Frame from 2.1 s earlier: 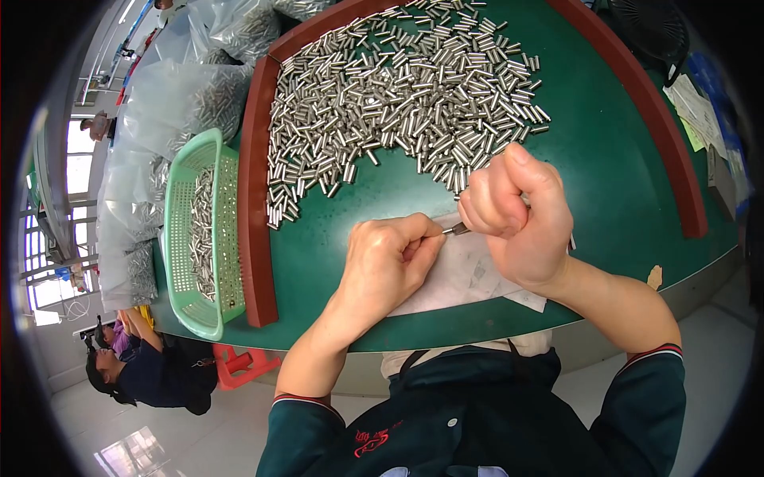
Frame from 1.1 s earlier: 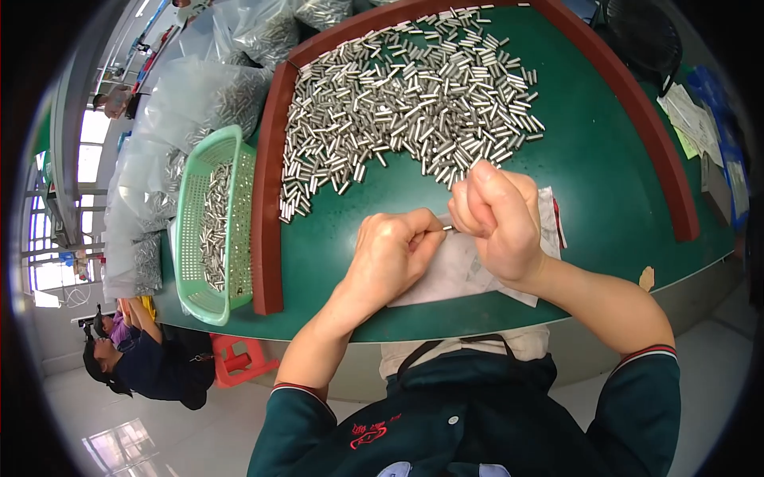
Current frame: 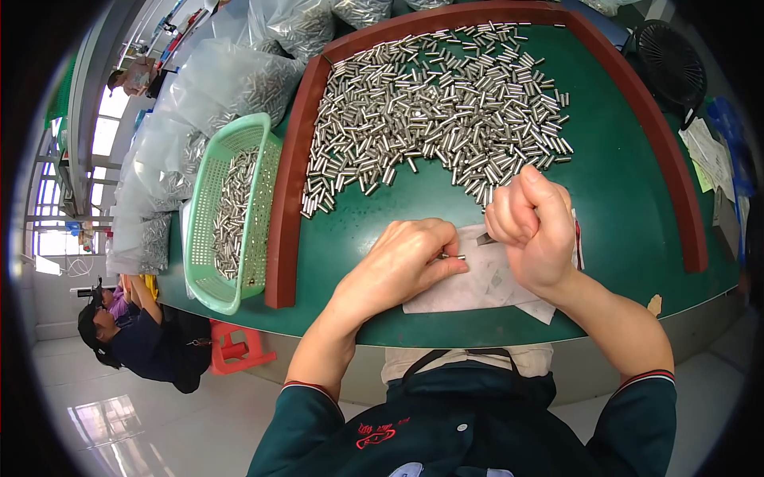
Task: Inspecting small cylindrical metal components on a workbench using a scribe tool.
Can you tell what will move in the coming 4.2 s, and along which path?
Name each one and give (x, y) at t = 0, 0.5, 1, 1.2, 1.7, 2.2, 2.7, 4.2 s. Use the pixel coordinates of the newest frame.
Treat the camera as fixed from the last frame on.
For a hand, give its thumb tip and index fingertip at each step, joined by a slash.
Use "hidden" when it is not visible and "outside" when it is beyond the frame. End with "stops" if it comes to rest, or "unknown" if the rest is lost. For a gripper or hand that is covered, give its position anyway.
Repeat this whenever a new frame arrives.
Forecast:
small metal cylinder: (458, 258) (355, 196) hidden hidden hidden hidden hidden hidden
small metal cylinder: hidden hidden (394, 176) (452, 202) (469, 240) (470, 241) (470, 243) hidden
left hand: (460, 264)/(441, 253) (346, 171)/(356, 199) (393, 187)/(382, 183) (440, 211)/(437, 205) (453, 246)/(452, 241) (454, 248)/(451, 246) (456, 249)/(450, 248) (285, 155)/(302, 144)
right hand: (527, 169)/(533, 229) (527, 165)/(536, 226) (527, 165)/(536, 227) (526, 163)/(536, 224) (548, 164)/(549, 229) (540, 167)/(542, 233) (531, 176)/(536, 239) (553, 167)/(554, 228)

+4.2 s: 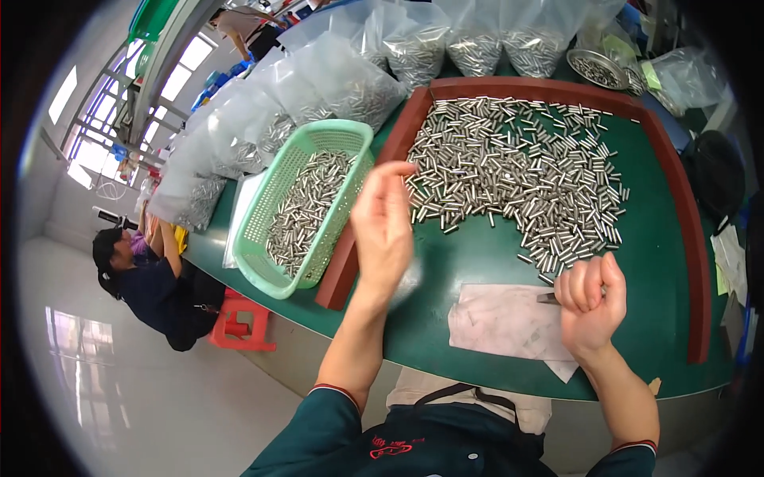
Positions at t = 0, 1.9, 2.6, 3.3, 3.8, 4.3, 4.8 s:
small metal cylinder: (524, 259) (504, 250) (505, 248) hidden hidden hidden hidden
small metal cylinder: hidden hidden hidden hidden (496, 251) (497, 247) (510, 265)
left hand: (395, 176)/(411, 172) (497, 245)/(501, 248) (497, 236)/(506, 248) (514, 268)/(518, 261) (489, 255)/(491, 243) (489, 249)/(486, 247) (501, 267)/(499, 264)

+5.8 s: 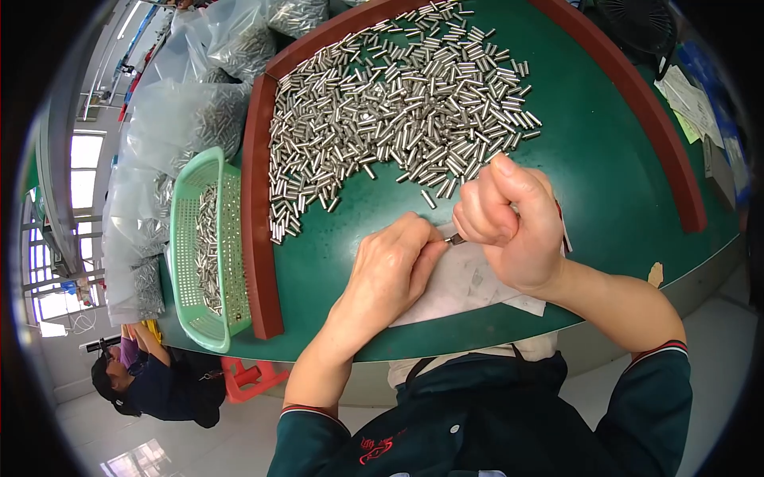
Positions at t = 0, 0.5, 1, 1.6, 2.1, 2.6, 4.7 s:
small metal cylinder: (429, 199) (429, 199) (429, 199) (429, 199) (444, 238) stops
left hand: (437, 247)/(427, 245) (438, 245)/(429, 246) (430, 242)/(423, 238) (396, 206)/(399, 200) (429, 242)/(422, 241) (429, 242)/(424, 240) (427, 239)/(418, 243)

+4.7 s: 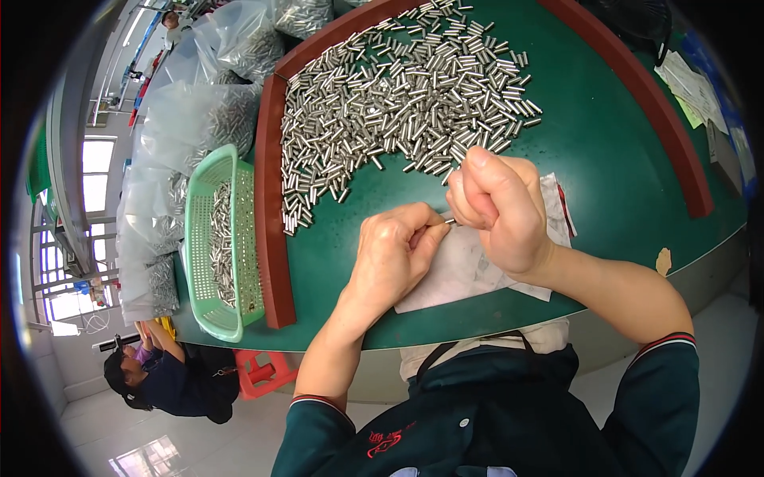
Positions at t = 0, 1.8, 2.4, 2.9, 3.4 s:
small metal cylinder: (377, 163) (382, 164) (398, 185) (382, 185) (376, 182)
left hand: (435, 228)/(427, 232) (368, 171)/(371, 162) (393, 188)/(395, 190) (377, 180)/(386, 185) (369, 177)/(383, 168)
right hand: (473, 149)/(496, 213) (485, 143)/(508, 204) stops

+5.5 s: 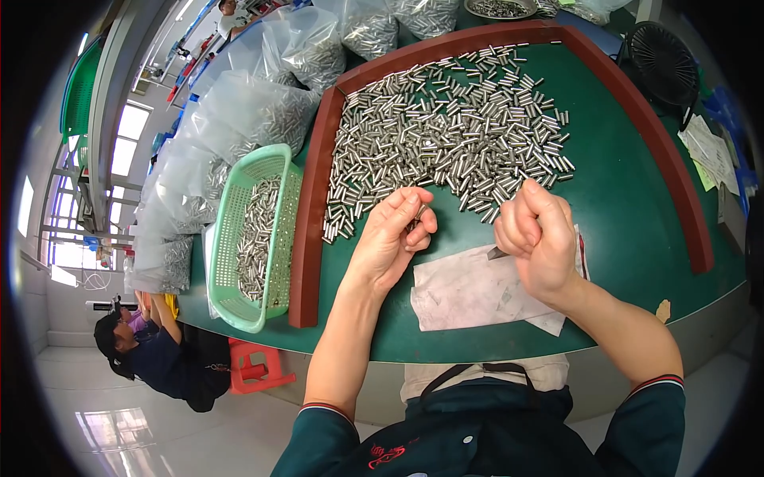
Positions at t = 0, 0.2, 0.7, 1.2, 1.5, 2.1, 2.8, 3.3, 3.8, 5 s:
small metal cylinder: (420, 212) (448, 237) (467, 271) (479, 260) (478, 260) (478, 260) (477, 256) (430, 213) hidden hidden
left hand: (413, 196)/(426, 199) (443, 220)/(447, 219) (457, 245)/(459, 241) (465, 267)/(460, 264) (464, 268)/(459, 265) (465, 266)/(460, 265) (463, 257)/(455, 261) (423, 208)/(434, 208) (442, 201)/(439, 206) (464, 267)/(460, 265)

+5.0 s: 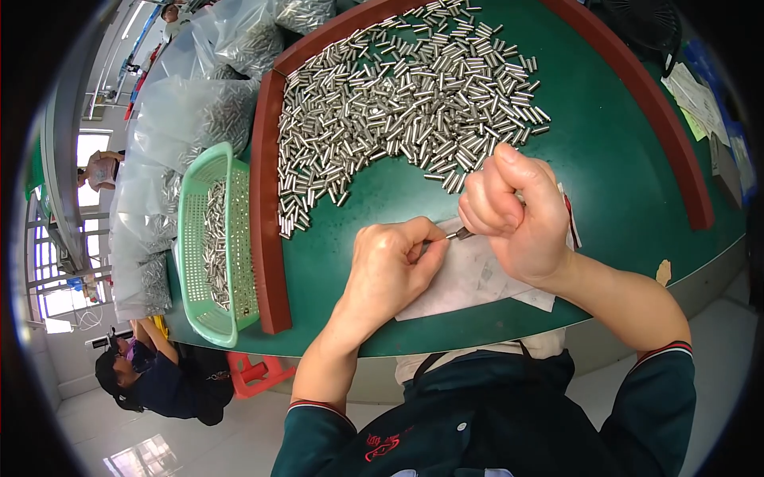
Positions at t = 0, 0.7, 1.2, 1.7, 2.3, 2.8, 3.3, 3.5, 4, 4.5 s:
metal scribe tool: (464, 233) (469, 225) (474, 223) (478, 216) (485, 213) (483, 216) (487, 223) (481, 226) (461, 237) hidden
small metal cylinder: (450, 236) (436, 224) (402, 195) hidden hidden hidden hidden hidden hidden hidden
small metal cylinder: hidden hidden hidden hidden (425, 191) (409, 183) (415, 198) (436, 239) stops
left hand: (434, 246)/(430, 244) (426, 230)/(421, 233) (392, 196)/(403, 189) (430, 197)/(425, 195) (417, 200)/(417, 189) (408, 192)/(407, 183) (413, 210)/(413, 200) (431, 246)/(428, 238) stops
right hand: (501, 143)/(520, 215) (510, 139)/(529, 210) (519, 134)/(534, 203) (527, 123)/(540, 192) (528, 120)/(541, 191) (530, 121)/(541, 194) (532, 128)/(544, 199) (520, 129)/(536, 201) (496, 145)/(514, 220) unknown

